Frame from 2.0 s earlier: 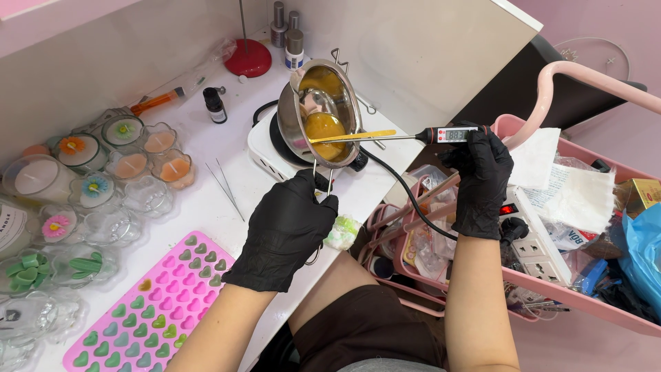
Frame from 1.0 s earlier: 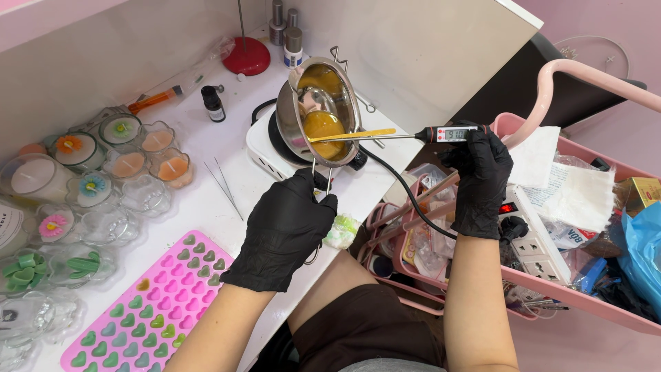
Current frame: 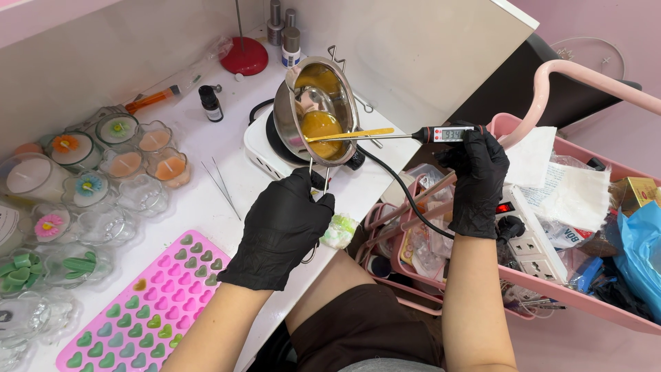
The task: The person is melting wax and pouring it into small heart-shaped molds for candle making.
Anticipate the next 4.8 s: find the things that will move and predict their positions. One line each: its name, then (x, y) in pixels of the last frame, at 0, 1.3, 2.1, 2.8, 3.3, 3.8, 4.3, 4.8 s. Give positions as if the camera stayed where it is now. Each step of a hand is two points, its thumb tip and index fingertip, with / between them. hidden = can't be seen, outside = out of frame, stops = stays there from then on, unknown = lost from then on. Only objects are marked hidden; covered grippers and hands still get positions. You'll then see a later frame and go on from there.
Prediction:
right hand: (476, 134)/(458, 128) (485, 131)/(469, 124) stops

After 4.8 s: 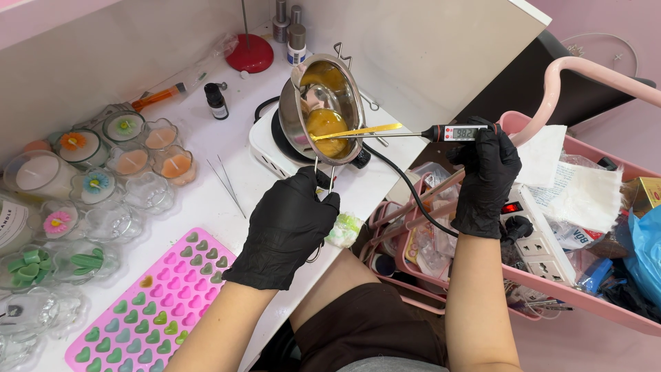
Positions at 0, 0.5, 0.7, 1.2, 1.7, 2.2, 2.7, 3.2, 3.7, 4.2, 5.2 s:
digital probe thermometer: (441, 133) (441, 133) (441, 133) (441, 133) (441, 133) (440, 133) (440, 133) (439, 128) (417, 118) (402, 109) (462, 132)
left hand: (336, 196)/(323, 185) (335, 196)/(323, 185) (336, 195)/(323, 185) (336, 196)/(322, 185) (336, 195)/(323, 185) (336, 195)/(323, 185) (336, 195)/(323, 185) (337, 194)/(326, 187) (322, 185)/(324, 180) (314, 177)/(325, 180) (302, 227)/(291, 223)
right hand: (490, 130)/(475, 122) (489, 133)/(474, 125) (488, 132)/(473, 125) (490, 132)/(476, 124) (488, 133)/(475, 124) (487, 131)/(472, 124) (487, 132)/(472, 123) (491, 124)/(471, 117) (421, 118)/(458, 88) (395, 109)/(444, 76) (466, 132)/(488, 128)

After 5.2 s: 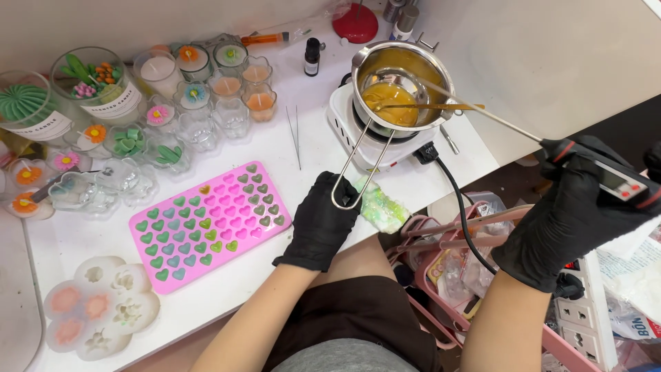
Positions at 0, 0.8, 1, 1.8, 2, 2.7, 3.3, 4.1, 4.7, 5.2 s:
steel melting pot with wire handle: (402, 89) (402, 89) (402, 89) (402, 89) (402, 89) (402, 89) (402, 89) (384, 106) (212, 179) (160, 217)
digital probe thermometer: (566, 154) (482, 298) (473, 298) (491, 336) (572, 369) (619, 221) (468, 167) (436, 160) stops
long gold spoon: (429, 106) (429, 106) (429, 106) (429, 106) (429, 106) (429, 106) (429, 106) (429, 106) (242, 187) (220, 195)
green-stained tissue: (382, 209) (382, 209) (382, 209) (386, 208) (374, 197) (349, 183) stops
left hand: (357, 196)/(348, 189) (381, 242)/(400, 233) (386, 238)/(403, 232) (391, 234)/(403, 238) (377, 227)/(385, 221) (303, 246)/(337, 235) (291, 234)/(314, 224) (366, 175)/(383, 191) (219, 289)/(246, 292) (195, 330)/(212, 321)
right hand: (573, 154)/(600, 159) (489, 301)/(485, 297) (486, 304)/(483, 294) (512, 364)/(520, 340) (562, 368)/(554, 338) outside/(637, 220) (452, 174)/(468, 145) (448, 180)/(463, 149) (293, 182)/(293, 155) (243, 195)/(234, 189)

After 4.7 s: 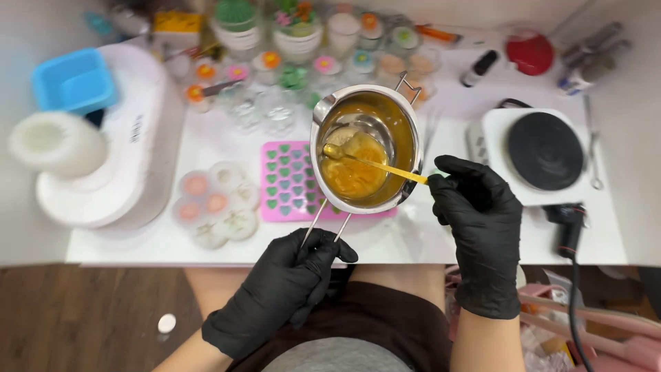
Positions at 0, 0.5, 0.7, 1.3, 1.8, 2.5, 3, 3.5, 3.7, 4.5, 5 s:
steel melting pot with wire handle: (367, 149) (304, 161) (294, 161) (294, 157) (291, 157) (249, 139) (256, 137) (260, 139) (265, 138) (280, 139) (253, 129)
long gold spoon: (382, 167) (371, 165) (371, 177) (375, 171) (370, 167) (393, 156) (393, 158) (395, 156) (399, 141) (361, 154) (391, 155)
left hand: (333, 246)/(349, 260) (293, 269)/(307, 269) (288, 271)/(301, 270) (287, 270)/(300, 264) (289, 265)/(302, 259) (268, 252)/(274, 238) (272, 251)/(278, 237) (277, 251)/(283, 237) (280, 252)/(285, 235) (290, 247)/(300, 236) (272, 237)/(281, 225)
right hand: (435, 185)/(445, 160) (392, 175)/(383, 166) (396, 176)/(387, 170) (404, 171)/(396, 170) (413, 168)/(400, 160) (436, 160)/(424, 152) (431, 164)/(422, 157) (434, 161)/(425, 154) (440, 148)/(425, 145) (403, 154)/(391, 148) (434, 160)/(421, 151)

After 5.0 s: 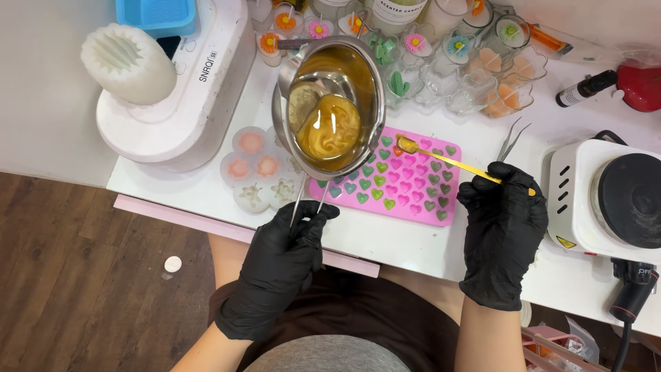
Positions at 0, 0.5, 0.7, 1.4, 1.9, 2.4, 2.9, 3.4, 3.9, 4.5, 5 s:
steel melting pot with wire handle: (329, 107) (330, 105) (333, 100) (357, 98) (369, 101) (343, 91) (341, 92) (343, 96) (367, 112) (364, 112) (347, 105)
long gold spoon: (463, 166) (458, 172) (462, 172) (462, 132) (440, 135) (467, 148) (465, 162) (466, 161) (448, 142) (449, 150) (465, 173)
left hand: (324, 226)/(334, 216) (323, 222)/(335, 213) (325, 220)/(336, 211) (341, 226)/(353, 207) (349, 231)/(363, 210) (331, 225)/(343, 203) (332, 219)/(343, 201) (333, 221)/(343, 204) (339, 237)/(354, 218) (340, 233)/(351, 220) (332, 232)/(342, 214)
right hand: (518, 183)/(502, 170) (506, 188)/(496, 178) (506, 188)/(500, 178) (521, 149)/(510, 137) (493, 144)/(476, 134) (523, 162)/(507, 151) (514, 173)/(499, 167) (512, 171)/(503, 163) (495, 151)/(481, 140) (503, 159)/(486, 149) (516, 183)/(502, 175)

